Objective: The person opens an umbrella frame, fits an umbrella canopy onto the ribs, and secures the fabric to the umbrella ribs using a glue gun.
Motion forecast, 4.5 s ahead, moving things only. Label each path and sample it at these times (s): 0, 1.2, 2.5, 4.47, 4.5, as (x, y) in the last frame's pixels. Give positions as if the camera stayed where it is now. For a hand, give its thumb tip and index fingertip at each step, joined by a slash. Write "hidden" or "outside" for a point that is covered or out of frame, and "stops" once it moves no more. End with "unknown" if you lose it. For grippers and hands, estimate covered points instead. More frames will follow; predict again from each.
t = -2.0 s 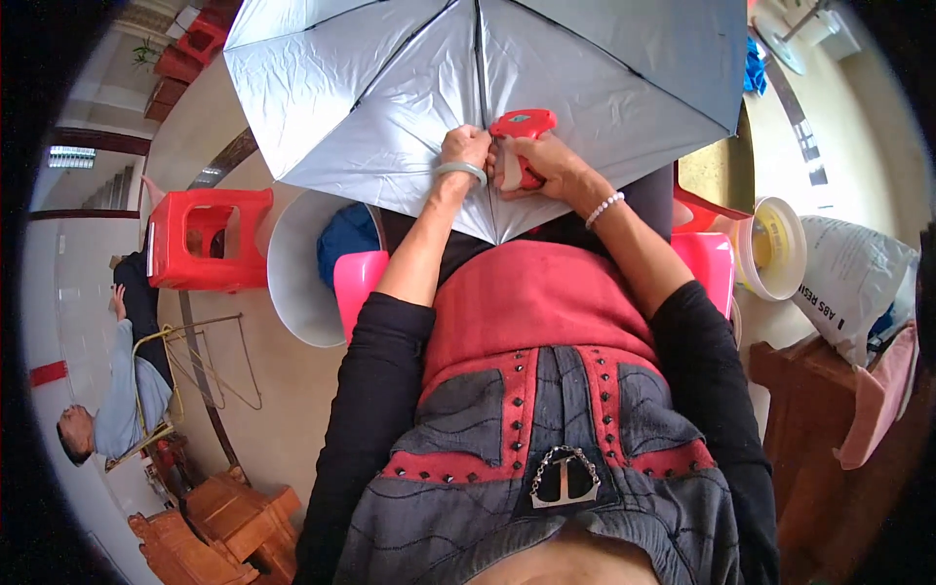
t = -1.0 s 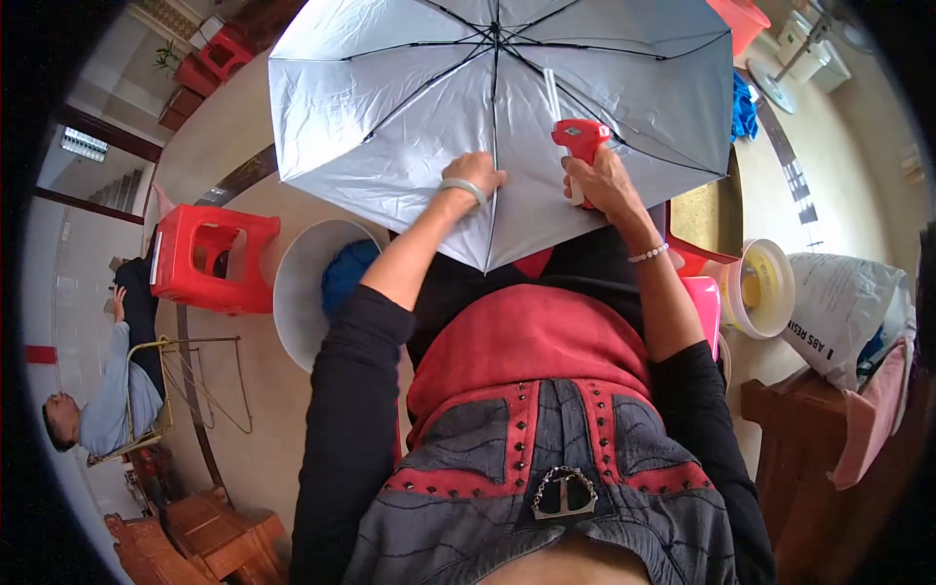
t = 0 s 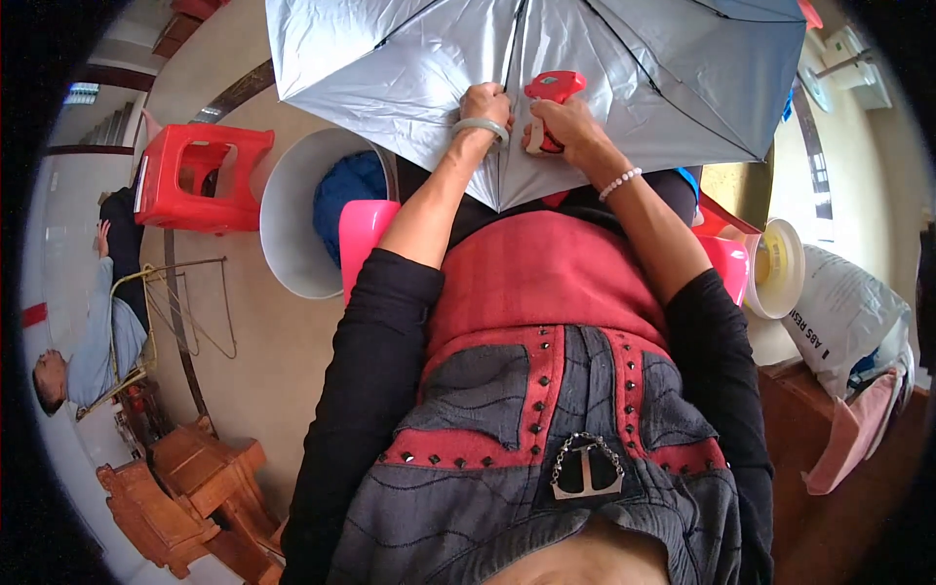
silver umbrella: (524, 56) (527, 58) (526, 64) (546, 16) (544, 16)
red tagging gun: (553, 97) (557, 112) (556, 111) (621, 62) (612, 63)
left hand: (503, 97)/(510, 100) (507, 96)/(513, 108) (506, 94)/(511, 104) (415, 43)/(412, 47) (431, 49)/(427, 51)
right hand: (533, 104)/(533, 109) (550, 105)/(534, 109) (544, 106)/(529, 106) (617, 84)/(625, 98) (612, 86)/(621, 100)

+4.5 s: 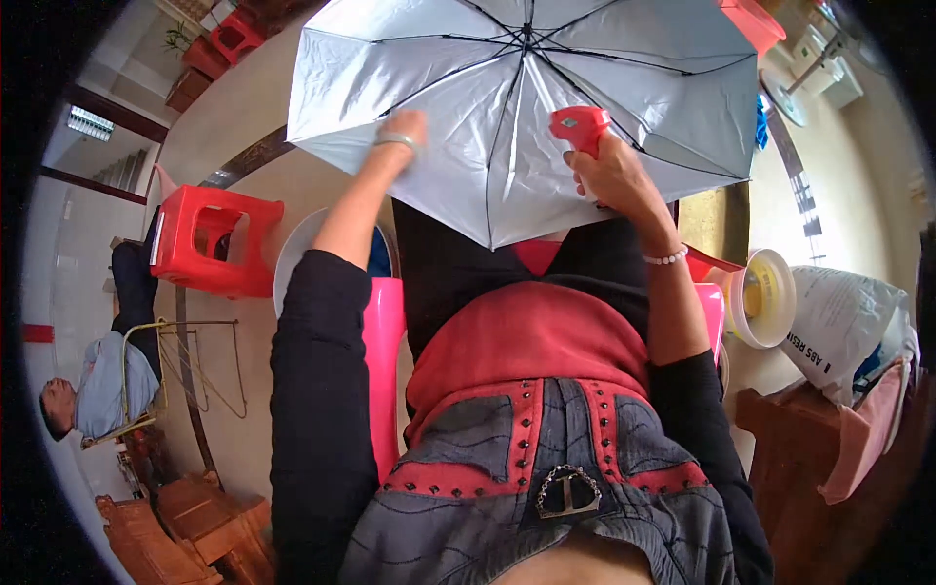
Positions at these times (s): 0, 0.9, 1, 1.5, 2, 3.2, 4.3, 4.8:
silver umbrella: (522, 88) (528, 112) (528, 113) (534, 114) (526, 128) (526, 129) (533, 125) (523, 104)
red tagging gun: (581, 132) (557, 165) (556, 166) (555, 168) (550, 185) (550, 186) (552, 179) (606, 126)
left hand: (423, 127)/(420, 129) (504, 167)/(511, 174) (505, 166)/(513, 176) (511, 161)/(518, 170) (508, 172)/(512, 180) (513, 171)/(517, 180) (513, 166)/(517, 177) (412, 124)/(411, 124)
right hand: (582, 154)/(592, 166) (538, 172)/(537, 173) (537, 172)/(536, 172) (537, 173)/(535, 174) (540, 180)/(528, 185) (542, 179)/(528, 185) (533, 179)/(526, 185) (594, 151)/(600, 158)

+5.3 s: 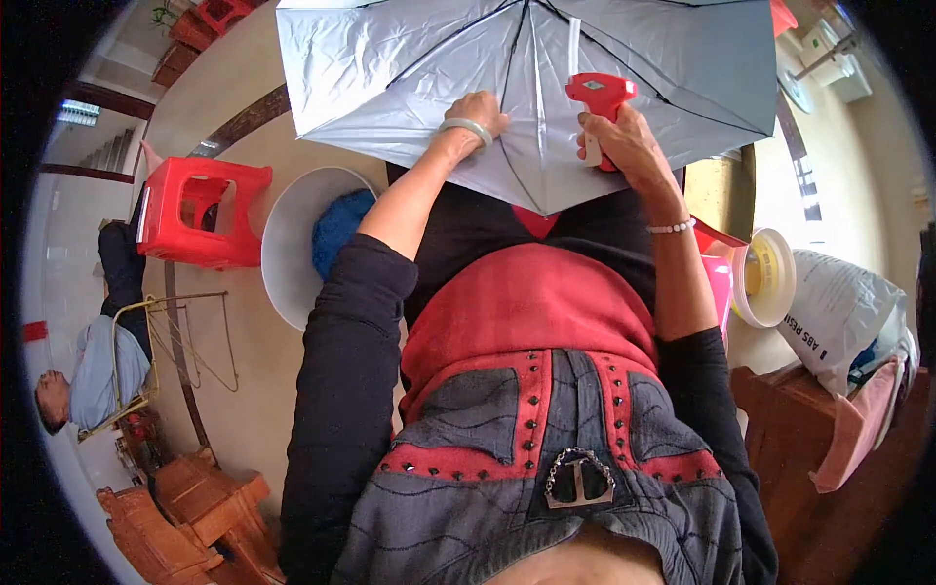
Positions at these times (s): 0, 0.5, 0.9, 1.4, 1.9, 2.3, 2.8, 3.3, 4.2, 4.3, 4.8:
silver umbrella: (526, 67) (527, 83) (528, 90) (530, 90) (531, 92) (529, 94) (527, 95) (525, 96) (531, 53) stops
red tagging gun: (601, 99) (585, 132) (568, 132) (557, 139) (563, 145) (563, 144) (562, 145) (560, 144) (580, 97) (594, 92) (586, 105)
left hand: (502, 118)/(488, 118) (513, 126)/(511, 129) (517, 130)/(519, 130) (517, 129)/(519, 128) (518, 134)/(525, 143) (523, 133)/(525, 146) (521, 133)/(525, 145) (517, 136)/(521, 147) (476, 121)/(473, 124) (442, 110)/(438, 111) (497, 118)/(485, 116)
right hand: (582, 118)/(583, 121) (569, 136)/(565, 140) (551, 142)/(549, 144) (539, 146)/(537, 148) (554, 141)/(540, 146) (552, 142)/(539, 148) (550, 143)/(538, 147) (549, 146)/(537, 153) (570, 126)/(578, 126) (588, 120)/(602, 113) (577, 129)/(586, 134)

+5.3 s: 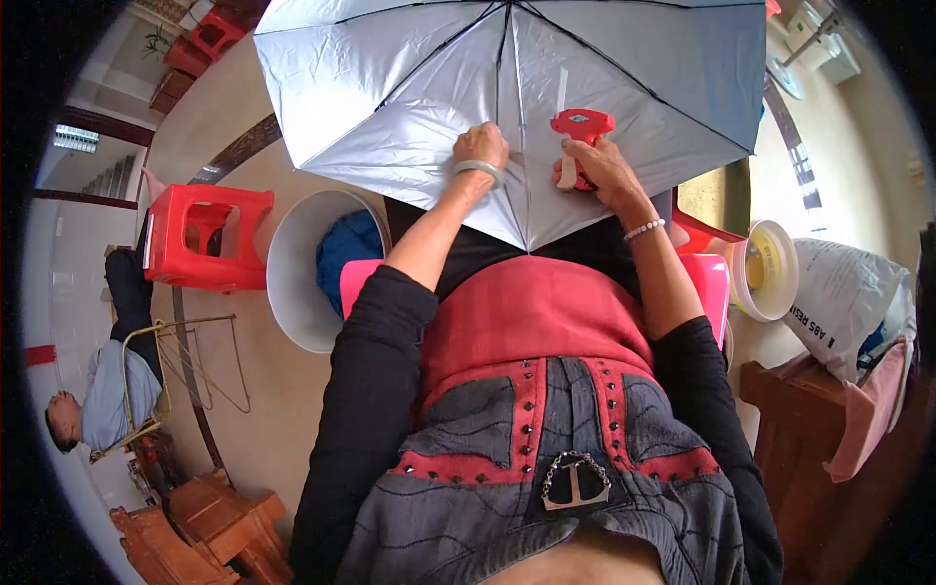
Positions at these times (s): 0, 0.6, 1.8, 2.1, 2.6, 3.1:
silver umbrella: (510, 80) (515, 99) stops
red tagging gun: (581, 135) (563, 138) (558, 150) stops
left hand: (494, 138)/(491, 140) (506, 139)/(506, 140) (518, 148)/(525, 156) stops
right hand: (566, 142)/(565, 145) (544, 148)/(545, 148) (542, 153)/(535, 160) stops

